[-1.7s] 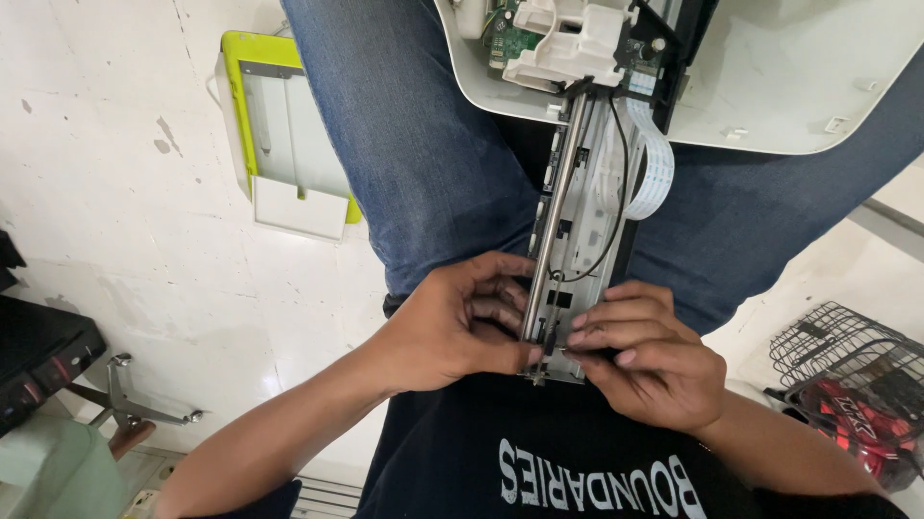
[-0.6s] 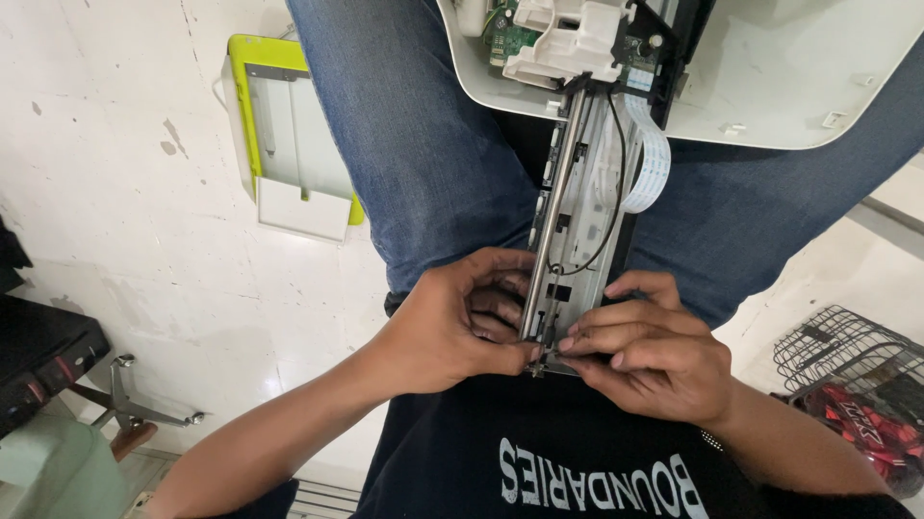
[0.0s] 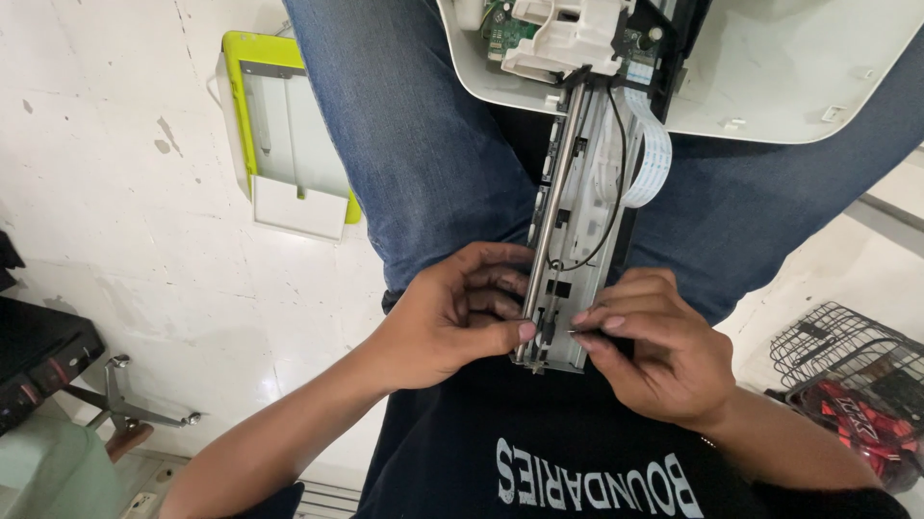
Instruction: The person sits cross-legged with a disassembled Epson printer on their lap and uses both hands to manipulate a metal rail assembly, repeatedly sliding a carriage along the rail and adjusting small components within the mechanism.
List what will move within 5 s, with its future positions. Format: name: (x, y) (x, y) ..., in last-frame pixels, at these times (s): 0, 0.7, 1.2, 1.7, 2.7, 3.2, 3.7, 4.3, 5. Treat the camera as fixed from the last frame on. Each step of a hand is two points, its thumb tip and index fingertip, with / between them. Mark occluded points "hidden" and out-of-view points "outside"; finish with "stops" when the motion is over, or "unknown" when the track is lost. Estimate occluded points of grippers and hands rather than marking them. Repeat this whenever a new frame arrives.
small metal spring: (577, 333) (564, 323) (555, 326) (542, 328) (539, 335) hidden hidden hidden hidden
left hand: (530, 334)/(536, 259) (529, 335)/(526, 272) (528, 334)/(522, 277) (526, 342)/(517, 282) (530, 346)/(514, 284) stops
right hand: (578, 339)/(604, 326) (578, 336)/(572, 322) (568, 336)/(564, 321) (557, 329)/(548, 322) (543, 336)/(546, 328) (539, 347)/(546, 333) (544, 355)/(544, 338) (548, 357)/(546, 329) (549, 353)/(545, 337)

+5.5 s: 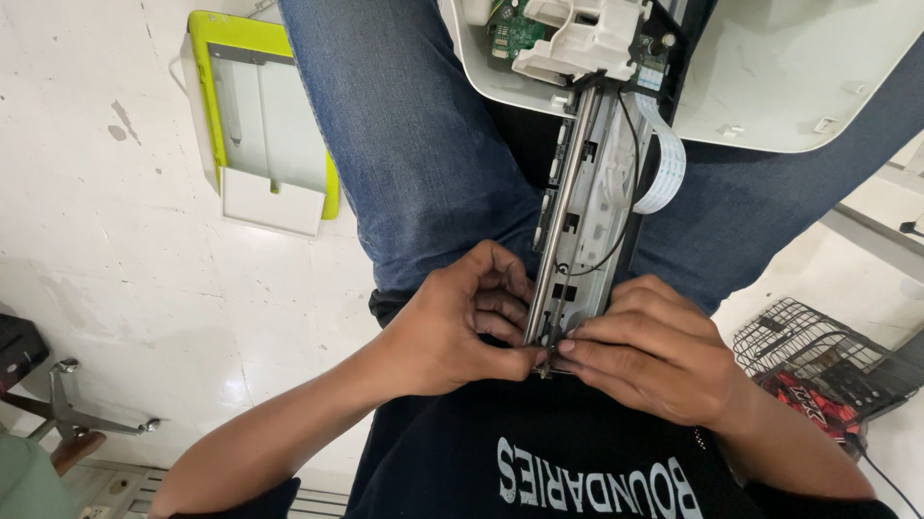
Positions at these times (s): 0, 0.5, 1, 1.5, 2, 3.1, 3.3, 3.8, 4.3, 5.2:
small metal spring: hidden hidden hidden hidden hidden (584, 321) (579, 316) (574, 328) (565, 351) (561, 352)
right hand: (561, 367)/(560, 346) (567, 359)/(558, 345) (570, 361)/(560, 345) (572, 361)/(569, 337) (583, 370)/(579, 344) (587, 337)/(606, 316) (583, 332)/(603, 301) (578, 343)/(592, 321) (573, 365)/(580, 336) (566, 361)/(569, 342)

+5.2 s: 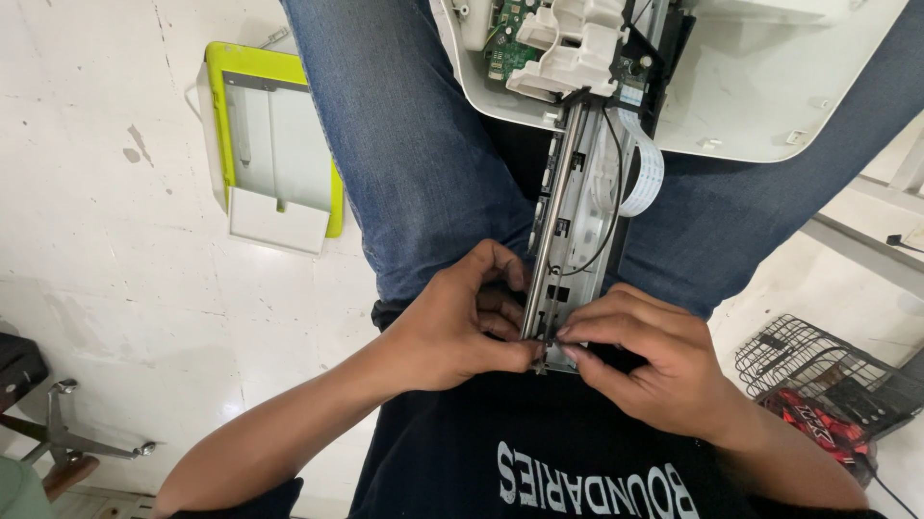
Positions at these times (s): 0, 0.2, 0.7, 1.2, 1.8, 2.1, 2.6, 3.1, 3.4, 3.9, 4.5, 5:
metal printer carriage rail assembly: (580, 232) (581, 233) (582, 232) (585, 231) (585, 221) (587, 217) stops
small metal spring: (554, 343) (555, 344) (567, 330) (579, 318) (581, 315) (575, 319) (555, 342) stops
left hand: (537, 355)/(518, 294) (538, 356)/(518, 294) (545, 344)/(520, 286) (554, 342)/(525, 289) (554, 340)/(534, 291) (550, 335)/(530, 285) (534, 352)/(530, 290) stops
right hand: (560, 352)/(562, 333) (560, 355)/(559, 334) (569, 341)/(579, 320) (581, 325)/(590, 311) (584, 321)/(585, 308) (581, 326)/(581, 314) (559, 351)/(556, 331) (555, 350)/(558, 328) (554, 365)/(563, 331) (554, 352)/(562, 328) (555, 355)/(557, 330) (550, 346)/(551, 331)

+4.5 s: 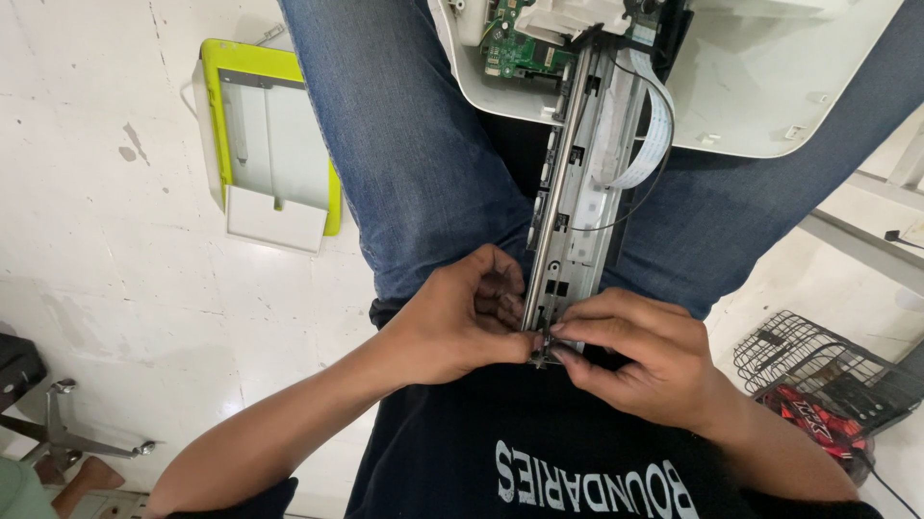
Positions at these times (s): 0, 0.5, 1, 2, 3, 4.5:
left hand: (539, 349)/(523, 297) (540, 349)/(526, 298) (529, 401)/(531, 326) (517, 345)/(544, 353) (520, 341)/(549, 355) (526, 358)/(553, 352)
right hand: (556, 352)/(558, 328) (551, 343)/(551, 329) (558, 350)/(557, 333) (561, 360)/(562, 339) (557, 363)/(557, 346) (558, 360)/(556, 352)

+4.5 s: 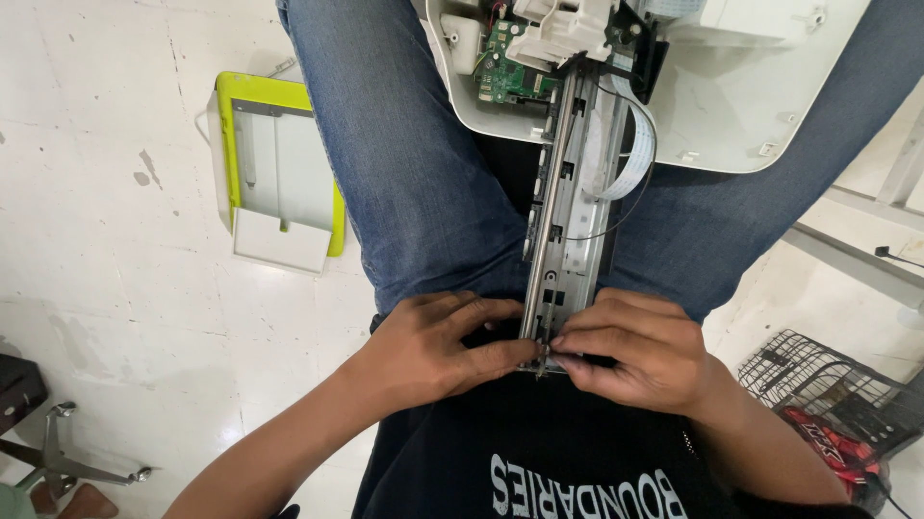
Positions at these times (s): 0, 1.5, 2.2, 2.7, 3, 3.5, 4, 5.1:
left hand: (519, 354)/(545, 348) (520, 356)/(540, 337) (513, 294)/(513, 243) (533, 228)/(536, 201) (548, 219)/(546, 190) (553, 221)/(549, 190) (554, 203)/(564, 198) (560, 159)/(599, 183)
right hand: (551, 356)/(549, 348) (561, 369)/(553, 358) (636, 277)/(650, 272) (664, 200)/(671, 190) (608, 214)/(606, 197) (590, 207)/(601, 196) (747, 148)/(763, 139) (694, 150)/(686, 145)

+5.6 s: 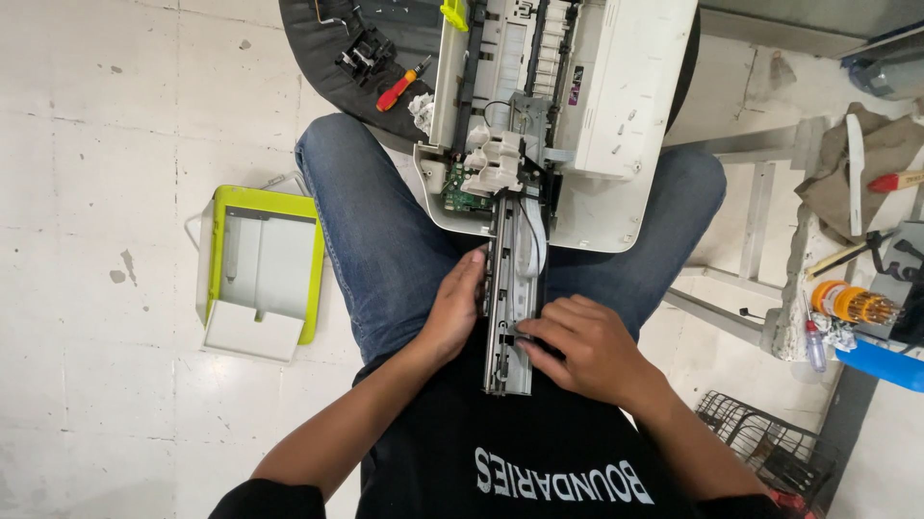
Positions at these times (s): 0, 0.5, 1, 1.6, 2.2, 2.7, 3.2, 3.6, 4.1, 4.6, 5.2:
thin black drive belt: (537, 267) (525, 262) (539, 277) (532, 290) (529, 289) (527, 287) (529, 291) (533, 296) (526, 293) stops
left hand: (482, 248)/(496, 242) (474, 251)/(456, 231) (498, 230)/(491, 209) (496, 240)/(498, 223) (510, 274)/(514, 252) (504, 347)/(501, 327) (492, 365)/(508, 361) (499, 355)/(513, 363) (492, 351)/(511, 354) (496, 362)/(514, 359) (507, 361)/(521, 350)
right hand: (521, 340)/(519, 327) (521, 323)/(507, 320) (520, 363)/(524, 349) (524, 366)/(514, 362) (512, 380)/(513, 368) (515, 381)/(515, 372) (541, 368)/(529, 362) (532, 373)/(528, 376) (513, 379)/(516, 372) (510, 379)/(513, 377) (510, 382)/(518, 382)

